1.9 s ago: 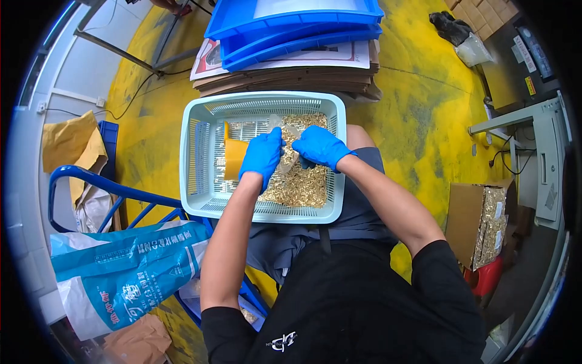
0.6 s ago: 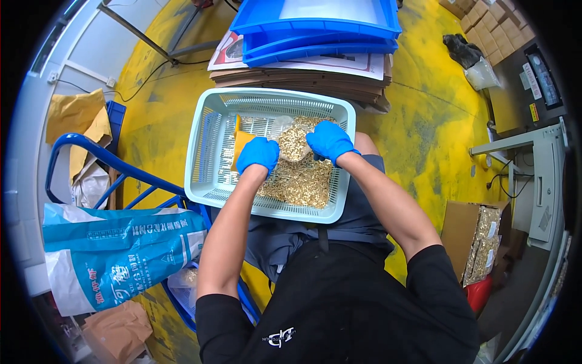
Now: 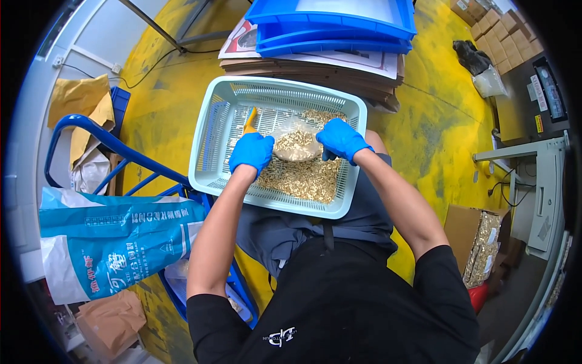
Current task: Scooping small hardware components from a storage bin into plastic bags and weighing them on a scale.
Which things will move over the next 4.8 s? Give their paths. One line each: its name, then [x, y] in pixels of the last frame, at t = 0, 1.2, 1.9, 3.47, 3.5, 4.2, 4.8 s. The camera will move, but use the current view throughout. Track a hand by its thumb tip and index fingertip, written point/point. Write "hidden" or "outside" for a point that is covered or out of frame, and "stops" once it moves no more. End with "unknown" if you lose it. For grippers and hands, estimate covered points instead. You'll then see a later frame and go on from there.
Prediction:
clear bag of brass parts: [296, 143] [324, 132] [280, 158] [184, 278] [184, 277] [177, 272] [177, 272]
yellow scoop with blue handle: [250, 127] [250, 127] [250, 127] [250, 127] [250, 127] [250, 127] [248, 141]
left hand: [268, 138]/[262, 148] [306, 132]/[303, 127] [262, 165]/[269, 172] [185, 273]/[189, 274] [185, 270]/[188, 271] [166, 276]/[166, 277] [273, 155]/[262, 152]
right hand: [322, 142]/[332, 154] [326, 133]/[334, 147] [339, 97]/[336, 115] [316, 150]/[322, 160] [314, 151]/[320, 161] [312, 132]/[315, 140] [331, 129]/[328, 138]

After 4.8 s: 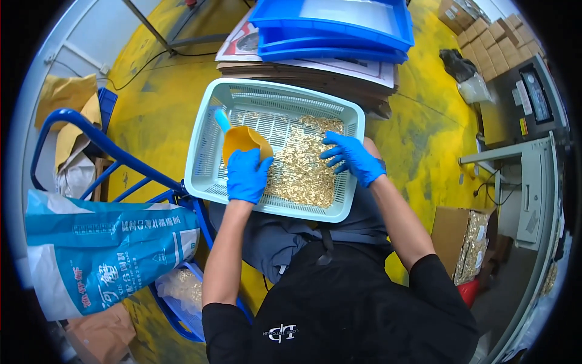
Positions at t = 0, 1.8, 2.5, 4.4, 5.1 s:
pale green slotted basket: [275, 149] [219, 126] [199, 113] [269, 132] [274, 154]
yellow scoop with blue handle: [244, 146] [309, 124] [318, 128] hidden hidden
left hand: [271, 161]/[260, 157] [132, 129]/[128, 119] [134, 118]/[126, 109] [183, 196]/[163, 198] [185, 211]/[164, 210]
right hand: [331, 134]/[325, 143] [325, 122]/[312, 116] [327, 131]/[331, 118] [393, 120]/[378, 111] [400, 118]/[384, 108]

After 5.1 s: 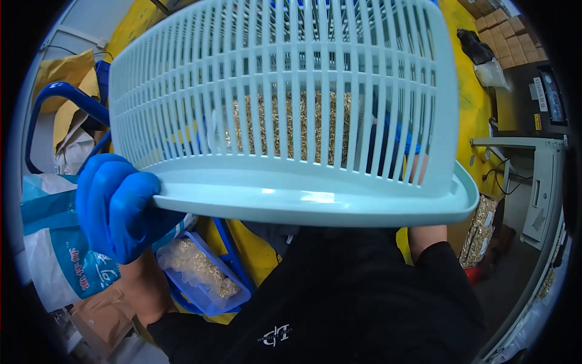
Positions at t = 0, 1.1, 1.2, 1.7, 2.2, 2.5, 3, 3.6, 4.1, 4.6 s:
pale green slotted basket: [286, 109] [294, 150] [294, 147] [291, 145] [285, 152] [290, 150] [290, 150] [284, 155] [290, 155] [282, 151]
yellow scoop with blue handle: hidden [393, 112] [390, 111] [388, 111] [389, 110] [387, 109] [388, 109] [388, 106] stops
left hand: [178, 176]/[150, 177] [232, 148]/[244, 112] [255, 112]/[272, 81] [255, 88]/[263, 74] [212, 110]/[214, 108] [299, 82]/[285, 85] [308, 92]/[288, 90] [156, 114]/[152, 103] [303, 108]/[290, 107] [248, 87]/[239, 97]
right hand: [421, 85]/[405, 73] [372, 126]/[375, 108] [371, 126]/[374, 108] [368, 126]/[370, 111] [368, 125]/[370, 108] [366, 125]/[368, 108] [366, 125]/[368, 108] [365, 121]/[369, 101] stops

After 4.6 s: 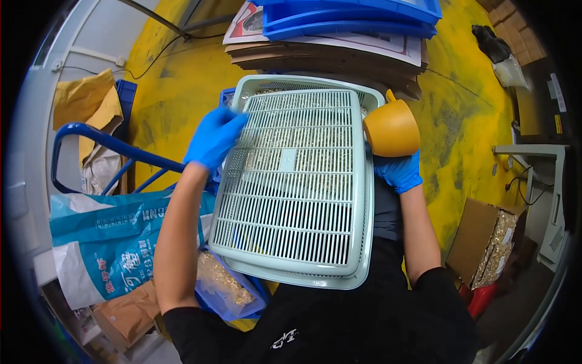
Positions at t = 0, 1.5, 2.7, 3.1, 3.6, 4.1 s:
pale green slotted basket: [290, 177] [283, 174] [297, 169] [289, 166] [160, 120] [160, 108]
yellow scoop with blue handle: [392, 127] [388, 110] [372, 100] [358, 100] [343, 8] outside
left hand: [250, 121]/[244, 129] [222, 237]/[223, 224] [221, 172]/[220, 175] [267, 243]/[250, 226] [125, 217]/[117, 213] [119, 185]/[97, 182]
right hand: [373, 146]/[374, 126] [368, 113]/[377, 91] [367, 107]/[369, 91] [381, 96]/[380, 71] [295, 56]/[311, 25] [419, 14]/[345, 9]

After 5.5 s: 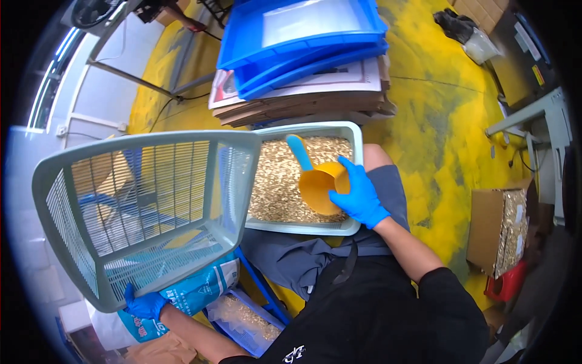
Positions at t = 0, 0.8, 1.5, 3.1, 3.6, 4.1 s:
pale green slotted basket: [148, 209] [121, 169] [251, 125] [197, 160] [208, 120] [208, 120]
yellow scoop with blue handle: [323, 186] [322, 193] [315, 196] stops
left hand: [128, 282]/[119, 277] [110, 273]/[101, 268] [201, 203]/[179, 190] [203, 168]/[211, 161] [219, 140]/[226, 134] [254, 207]/[241, 202]
right hand: [337, 193]/[346, 159] [333, 206]/[341, 183] [390, 180]/[385, 162] [394, 244]/[395, 232] [393, 245]/[396, 234] [325, 183]/[337, 165]

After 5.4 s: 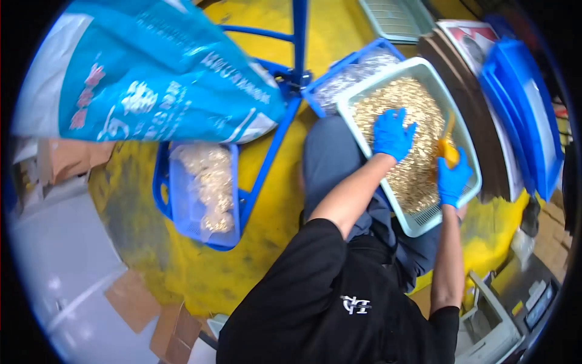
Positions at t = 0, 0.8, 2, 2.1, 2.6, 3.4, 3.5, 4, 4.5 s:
yellow scoop with blue handle: [447, 150] [439, 141] hidden hidden [422, 157] [414, 175] [411, 172] [404, 167] [399, 169]
empty clear plastic bag: hidden hidden hidden hidden hidden hidden hidden [533, 112] [547, 119]
left hand: [413, 126]/[403, 111] [390, 96]/[385, 83] [409, 125]/[411, 113] [411, 135]/[413, 122] [386, 136]/[384, 120] [533, 149]/[537, 140] [540, 142]/[540, 123] [530, 116]/[524, 108] [542, 117]/[539, 108]
right hand: [442, 158]/[459, 150] [427, 165]/[441, 173] [440, 149]/[436, 145] [440, 156]/[436, 151] [427, 166]/[430, 155] [420, 188]/[426, 172] [417, 185]/[424, 168] [411, 183]/[418, 164] [408, 183]/[414, 165]

